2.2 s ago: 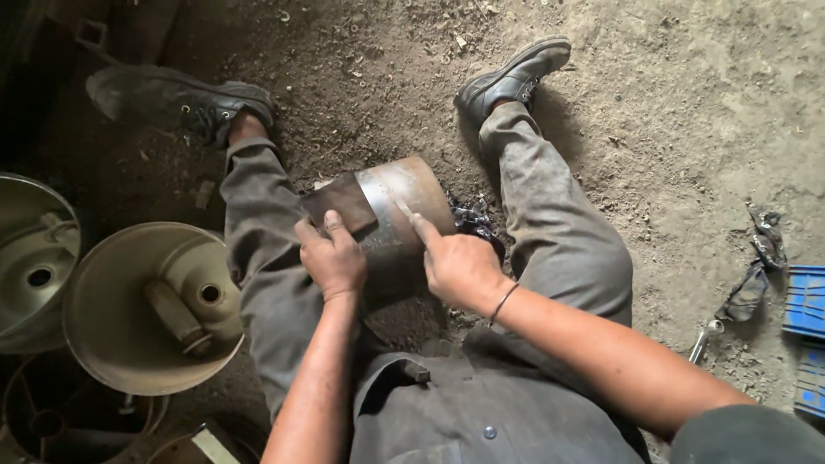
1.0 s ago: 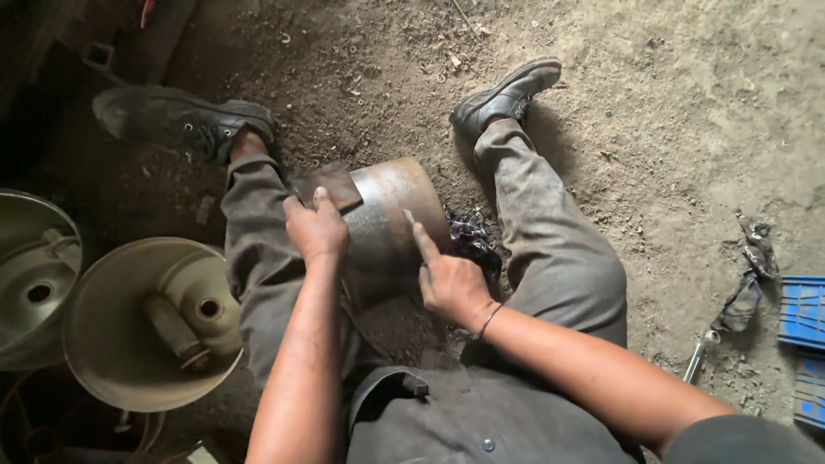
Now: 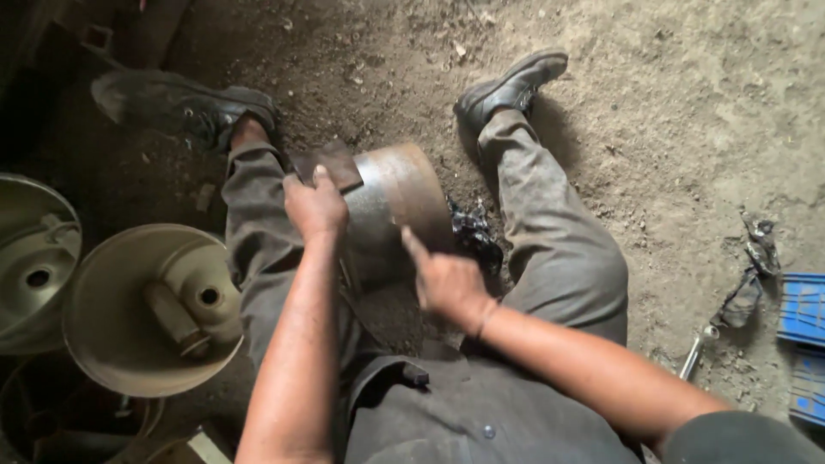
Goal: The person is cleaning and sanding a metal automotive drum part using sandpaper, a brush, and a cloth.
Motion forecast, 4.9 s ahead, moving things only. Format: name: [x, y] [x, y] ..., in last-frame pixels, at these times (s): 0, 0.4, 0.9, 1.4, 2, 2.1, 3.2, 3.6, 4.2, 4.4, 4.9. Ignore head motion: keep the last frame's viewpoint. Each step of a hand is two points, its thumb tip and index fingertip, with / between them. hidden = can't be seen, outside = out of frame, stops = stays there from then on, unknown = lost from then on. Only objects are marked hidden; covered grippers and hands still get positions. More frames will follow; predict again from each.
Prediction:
rusty metal drum: [387, 214] [388, 214] [386, 213] [385, 218] [393, 222] [396, 222] [385, 228] [376, 234] stops
dark sandpaper piece: [327, 170] [329, 166] [330, 167] [339, 176] [369, 214] [372, 217] [440, 177] [407, 214] [403, 202] [393, 177] [401, 179]
thin metal scraper blade: [401, 229] [420, 205] [397, 232] [415, 194] [464, 182] [464, 185] hidden hidden hidden hidden hidden
left hand: [320, 167]/[300, 173] [320, 161]/[303, 172] [324, 162]/[305, 170] [331, 176]/[309, 182] [348, 201]/[345, 205] [353, 203]/[346, 204] [345, 194]/[313, 182] [336, 205]/[322, 221] [331, 207]/[328, 223] [323, 207]/[323, 228] [324, 206]/[325, 222]
right hand: [422, 266]/[411, 217] [425, 251]/[415, 205] [424, 278]/[410, 230] [430, 240]/[415, 194] [472, 206]/[474, 181] [469, 206]/[471, 183] [435, 172]/[439, 161] [396, 246]/[393, 203] [368, 237]/[401, 179] [367, 198]/[396, 157] [376, 202]/[403, 162]

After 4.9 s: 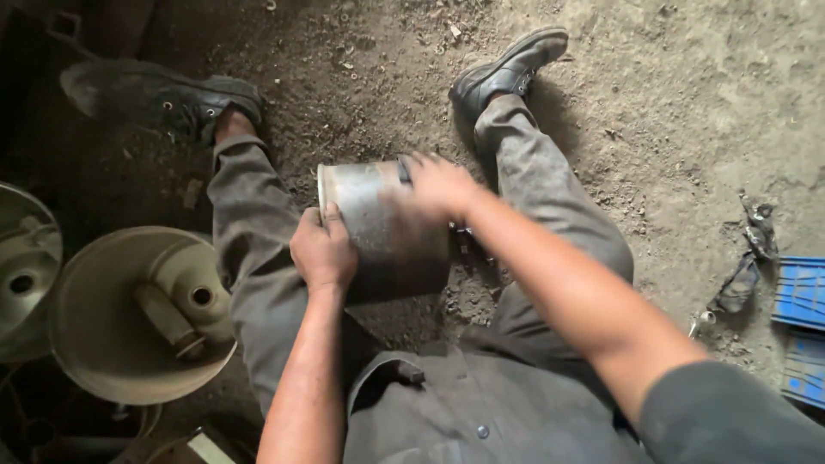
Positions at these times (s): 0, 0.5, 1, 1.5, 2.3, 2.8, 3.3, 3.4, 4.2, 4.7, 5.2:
rusty metal drum: [384, 232] [384, 228] [389, 228] [392, 225] [394, 229] [402, 239] [418, 247] [419, 242] [411, 241] [439, 235] [407, 230]
dark sandpaper piece: [407, 171] [406, 185] [397, 189] [374, 201] [379, 209] [374, 207] [386, 191] [386, 163] [375, 165] [460, 169] [397, 149]
left hand: [329, 203]/[331, 219] [330, 196]/[330, 218] [331, 193]/[339, 209] [308, 194]/[341, 214] [314, 211]/[341, 213] [347, 220]/[357, 238] [367, 219]/[363, 235] [364, 216]/[362, 236] [357, 217]/[355, 236] [424, 246]/[410, 253] [349, 197]/[352, 217]
right hand: [383, 197]/[408, 153] [381, 227]/[403, 162] [370, 255]/[389, 167] [370, 267]/[364, 195] [370, 271]/[354, 220] [375, 240]/[360, 208] [382, 198]/[374, 181] [382, 179]/[375, 165] [368, 168]/[369, 161] [459, 178]/[457, 163] [389, 155]/[389, 143]

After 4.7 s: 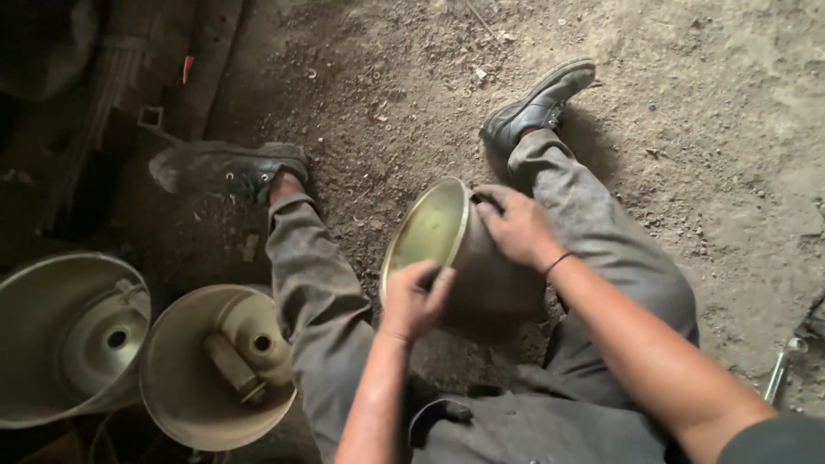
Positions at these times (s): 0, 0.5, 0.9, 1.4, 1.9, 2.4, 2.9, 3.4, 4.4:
rusty metal drum: [464, 260] [435, 258] [439, 263] [450, 269] [446, 263] [445, 266] [451, 268] [452, 272] [414, 239]
dark sandpaper piece: [481, 198] [423, 185] [425, 186] [434, 190] [466, 204] [426, 224] [426, 218] [427, 213] [431, 241]
left hand: [450, 271]/[438, 279] [381, 230]/[384, 249] [382, 241]/[385, 261] [405, 250]/[398, 258] [393, 243]/[379, 241] [393, 218]/[397, 229] [401, 230]/[398, 239] [403, 232]/[397, 245] [360, 238]/[362, 247]
right hand: [480, 207]/[478, 193] [415, 191]/[415, 180] [419, 187]/[425, 185] [433, 188]/[435, 188] [465, 208]/[464, 194] [419, 226]/[418, 203] [421, 240]/[413, 213] [419, 214]/[417, 203] [413, 303]/[408, 243]

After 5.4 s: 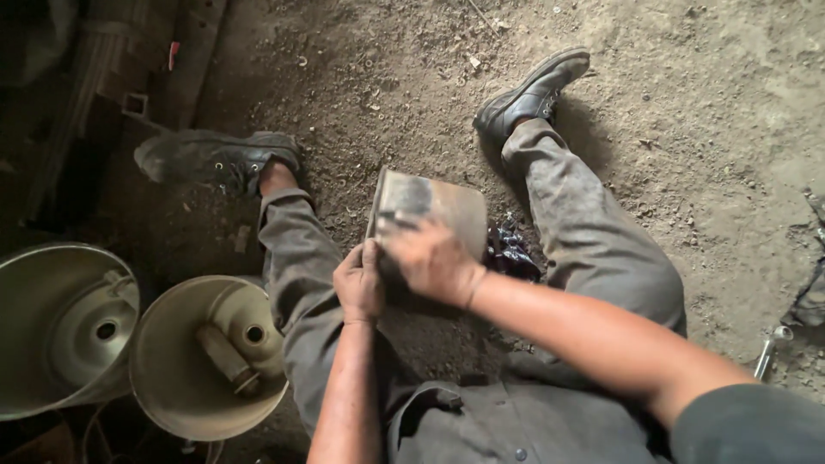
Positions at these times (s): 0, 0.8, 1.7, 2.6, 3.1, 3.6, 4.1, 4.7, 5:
rusty metal drum: [427, 240] [435, 253] [461, 268] [478, 261] [480, 263] [478, 265] [477, 262] [484, 263] [484, 264]
dark sandpaper piece: [396, 223] [431, 195] [469, 199] [470, 218] [474, 224] [470, 225] [471, 243] [466, 239] [446, 191]
left hand: [371, 242]/[378, 245] [385, 251]/[384, 259] [404, 240]/[400, 268] [435, 240]/[435, 254] [437, 256]/[436, 272] [434, 269]/[430, 288] [423, 267]/[427, 286] [440, 254]/[444, 258] [447, 261]/[438, 262]
right hand: [395, 255]/[382, 236] [430, 195]/[425, 182] [469, 202]/[466, 193] [456, 232]/[454, 206] [462, 248]/[454, 222] [464, 245]/[458, 225] [462, 274]/[451, 251] [456, 275]/[442, 249] [448, 200]/[440, 183]

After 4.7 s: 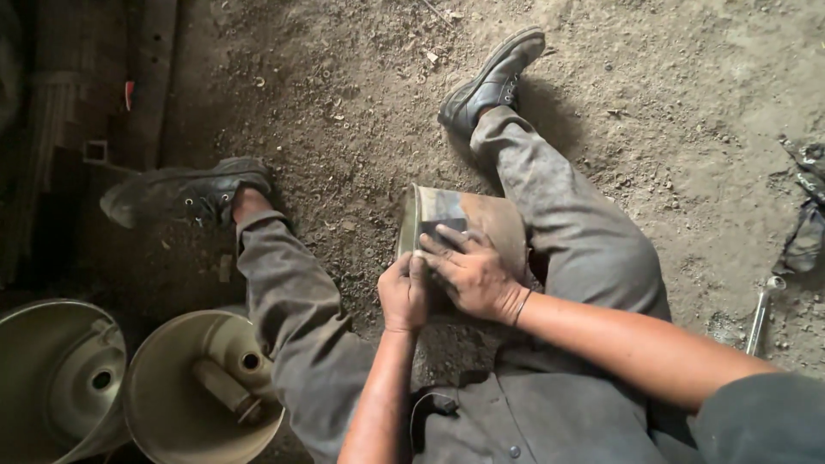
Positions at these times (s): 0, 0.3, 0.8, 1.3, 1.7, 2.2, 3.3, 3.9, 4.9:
rusty metal drum: [464, 255] [465, 256] [464, 259] [474, 256] [440, 250] [435, 248] [445, 253] [445, 262] [447, 265]
dark sandpaper piece: [442, 235] [417, 187] [401, 182] [426, 198] [401, 207] [391, 210] [415, 209] [441, 200] [423, 186]
left hand: [419, 254]/[424, 256] [426, 259]/[419, 260] [424, 275]/[417, 284] [429, 247]/[426, 259] [396, 257]/[395, 273] [386, 262]/[388, 261] [394, 259]/[397, 271] [413, 268]/[405, 291] [419, 262]/[409, 287]
right hand: [438, 272]/[420, 248] [420, 197]/[411, 180] [402, 184]/[392, 179] [428, 204]/[416, 190] [401, 217]/[388, 194] [390, 215]/[377, 198] [407, 233]/[398, 214] [435, 203]/[428, 190] [416, 184]/[412, 173]

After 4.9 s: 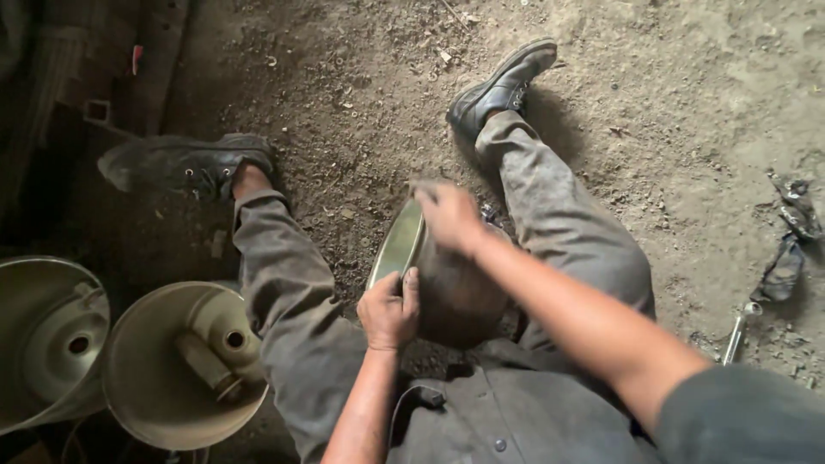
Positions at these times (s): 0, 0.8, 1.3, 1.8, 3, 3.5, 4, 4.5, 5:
rusty metal drum: [441, 273] [441, 274] [430, 245] [426, 253] [425, 250] [422, 247] [421, 257] [421, 266] [427, 276]
dark sandpaper piece: [424, 193] [447, 199] [407, 213] [391, 204] [391, 212] [388, 255] [384, 223] [387, 240] [397, 227]
left hand: [414, 268]/[402, 292] [432, 246]/[424, 253] [392, 267]/[388, 254] [374, 255]/[378, 271] [359, 253]/[375, 269] [358, 249]/[375, 258] [364, 257]/[372, 263] [359, 248]/[371, 256] [383, 273]/[382, 284]
right hand: [418, 191]/[414, 180] [444, 198]/[441, 196] [395, 251]/[384, 231] [381, 216]/[379, 189] [379, 238]/[380, 207] [380, 277]/[377, 254] [374, 243]/[371, 224] [377, 254]/[373, 231] [387, 243]/[383, 221]

